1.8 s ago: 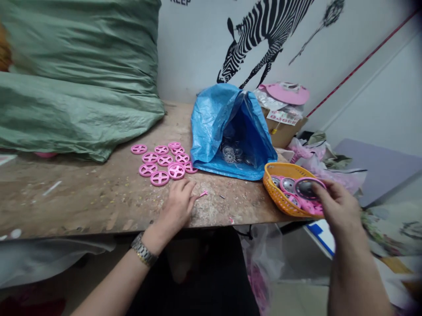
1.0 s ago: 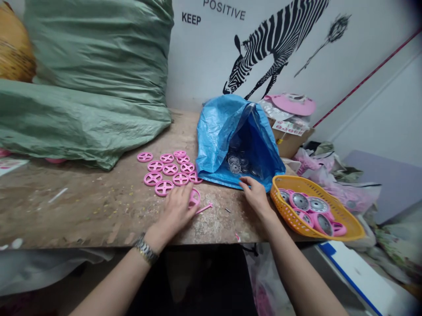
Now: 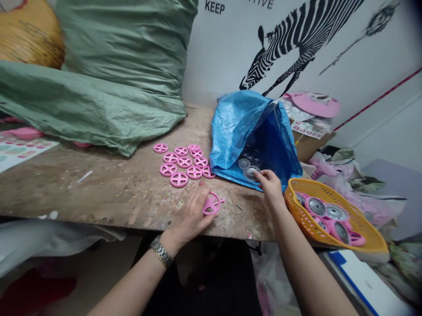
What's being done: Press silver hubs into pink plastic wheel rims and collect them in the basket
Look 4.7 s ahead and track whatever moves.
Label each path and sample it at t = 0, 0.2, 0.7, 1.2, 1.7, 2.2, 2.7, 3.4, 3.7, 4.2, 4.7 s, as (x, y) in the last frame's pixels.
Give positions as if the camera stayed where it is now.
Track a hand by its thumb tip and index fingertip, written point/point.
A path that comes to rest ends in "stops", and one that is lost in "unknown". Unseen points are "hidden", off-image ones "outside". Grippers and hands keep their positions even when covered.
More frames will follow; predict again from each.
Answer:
pink plastic wheel rim: (211, 205) (214, 206) (224, 216) (226, 220) (229, 229) (231, 229) (240, 230) (341, 232) stops
silver wheel hub: (251, 173) (238, 194) (226, 215) (226, 222) (229, 233) (231, 230) (240, 231) (342, 231) stops
pink plastic wheel rim: (208, 172) (208, 172) (208, 172) (208, 172) (208, 172) (208, 172) (208, 172) (209, 172) (210, 180) (211, 193) (211, 194)
left hand: (213, 212)/(212, 188) (215, 214)/(216, 190) (222, 224)/(228, 198) (226, 218)/(229, 212) (229, 223)/(231, 229) (230, 234)/(236, 222) (239, 235)/(242, 218) (205, 178)/(207, 176) (211, 185)/(211, 186) (217, 200)/(211, 187) (216, 199)/(211, 186)
right hand: (253, 170)/(258, 176) (242, 191)/(247, 195) (225, 212)/(230, 202) (229, 222)/(227, 212) (230, 230)/(230, 227) (236, 221)/(233, 225) (242, 228)/(240, 222) (351, 217)/(354, 214) (310, 213)/(305, 205) (256, 169)/(254, 168) (244, 165)/(247, 165)

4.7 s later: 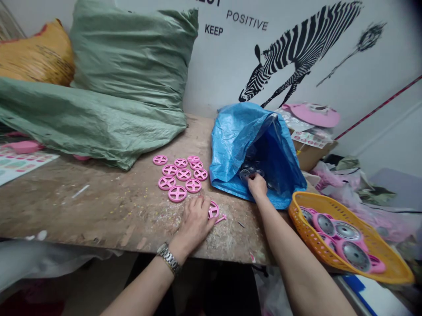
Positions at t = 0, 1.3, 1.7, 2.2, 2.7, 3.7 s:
pink plastic wheel rim: (212, 210) (226, 233) (230, 241) (232, 241) (232, 249) (343, 245)
silver wheel hub: (246, 176) (226, 229) (231, 238) (232, 240) (232, 250) (342, 244)
left hand: (216, 215)/(211, 201) (228, 239)/(230, 211) (231, 250)/(238, 221) (233, 242)/(235, 234) (234, 243)/(237, 246) (195, 206)/(190, 192)
right hand: (246, 177)/(249, 177) (244, 238)/(230, 236) (236, 236)/(233, 226) (234, 241)/(232, 238) (235, 246)/(233, 245) (351, 237)/(343, 235)

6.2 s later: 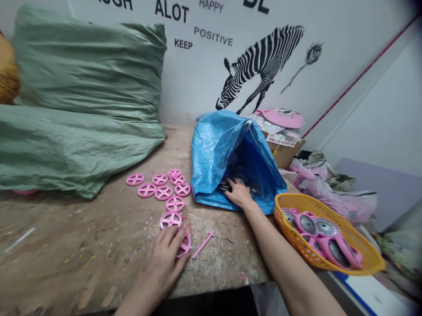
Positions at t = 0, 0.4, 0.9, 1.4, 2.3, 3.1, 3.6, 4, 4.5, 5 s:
pink plastic wheel rim: (181, 243) (180, 243) (181, 245) (181, 245) (182, 248) (183, 248) (182, 249) (192, 255) (208, 270) (213, 265)
silver wheel hub: hidden hidden hidden hidden (234, 197) (234, 199) (243, 201) (233, 217) (212, 258) (214, 262)
left hand: (185, 249)/(186, 227) (185, 248)/(182, 227) (185, 250)/(182, 231) (183, 254)/(184, 246) (185, 261)/(185, 260) (187, 253)/(182, 232) (187, 256)/(177, 235) (196, 266)/(189, 240) (208, 285)/(213, 261) (213, 276)/(214, 256)
right hand: (225, 191)/(225, 178) (232, 201)/(229, 189) (236, 207)/(234, 195) (233, 208)/(230, 204) (239, 201)/(242, 200) (238, 197)/(239, 198) (246, 196)/(249, 200) (237, 222)/(239, 223) (216, 263)/(221, 260) (217, 268)/(220, 253)

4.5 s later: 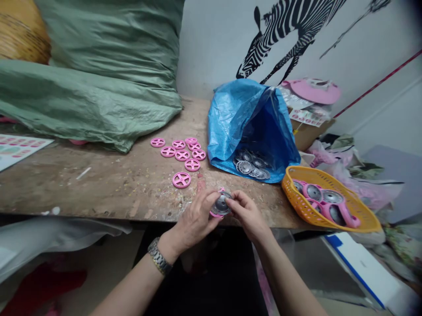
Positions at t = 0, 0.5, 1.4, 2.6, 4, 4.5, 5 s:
pink plastic wheel rim: (219, 205) (222, 204) (225, 213) hidden (330, 213) stops
silver wheel hub: (222, 202) (223, 205) (225, 217) hidden (330, 212) stops
pink plastic wheel rim: (181, 180) (181, 180) (181, 180) (183, 180) (199, 193) stops
left hand: (218, 213)/(224, 195) (223, 208)/(224, 199) (224, 209)/(228, 214) (193, 184)/(182, 168) (206, 199)/(197, 174) stops
right hand: (226, 199)/(229, 202) (227, 202)/(229, 196) (227, 212)/(227, 214) unknown

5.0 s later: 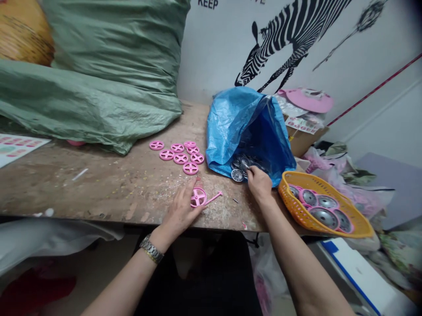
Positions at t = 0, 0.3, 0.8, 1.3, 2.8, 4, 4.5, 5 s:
pink plastic wheel rim: (198, 197) (200, 199) (212, 205) (219, 213) (230, 221) (324, 215) stops
silver wheel hub: (247, 167) (235, 181) (229, 199) (221, 213) (229, 223) (324, 215) stops
left hand: (203, 204)/(196, 177) (205, 207)/(200, 178) (212, 200)/(209, 188) (215, 202)/(226, 204) (226, 226)/(234, 215) (211, 203)/(215, 193) (196, 176)/(190, 163) (198, 172)/(194, 165)
right hand: (248, 170)/(246, 171) (239, 180)/(240, 182) (234, 200)/(234, 204) (223, 213)/(225, 201) (232, 217)/(230, 220) (248, 183)/(246, 177) (233, 180)/(233, 177) (250, 177)/(246, 178)

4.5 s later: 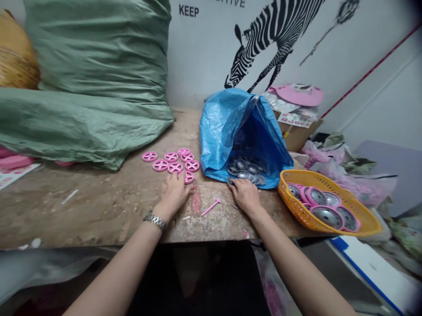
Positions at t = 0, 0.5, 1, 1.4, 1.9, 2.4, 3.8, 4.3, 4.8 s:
pink plastic wheel rim: (187, 177) (189, 178) (210, 205) (215, 210) (219, 217) (223, 220) (284, 202) (300, 198) (314, 196)
silver wheel hub: (233, 183) (241, 182) (223, 203) (215, 212) (219, 220) (223, 222) (284, 202) (300, 198) (314, 195)
left hand: (192, 186)/(185, 173) (193, 182)/(189, 174) (204, 198)/(211, 196) (216, 210)/(218, 205) (218, 221)/(222, 209) (221, 225)/(225, 212) (218, 221)/(219, 204) (208, 212)/(211, 205) (193, 177)/(194, 173)
right hand: (231, 185)/(231, 182) (247, 182)/(244, 182) (230, 202)/(230, 204) (223, 211)/(224, 216) (223, 219)/(219, 214) (226, 219)/(223, 221) (291, 200)/(287, 192) (296, 192)/(293, 183) (237, 195)/(231, 192)

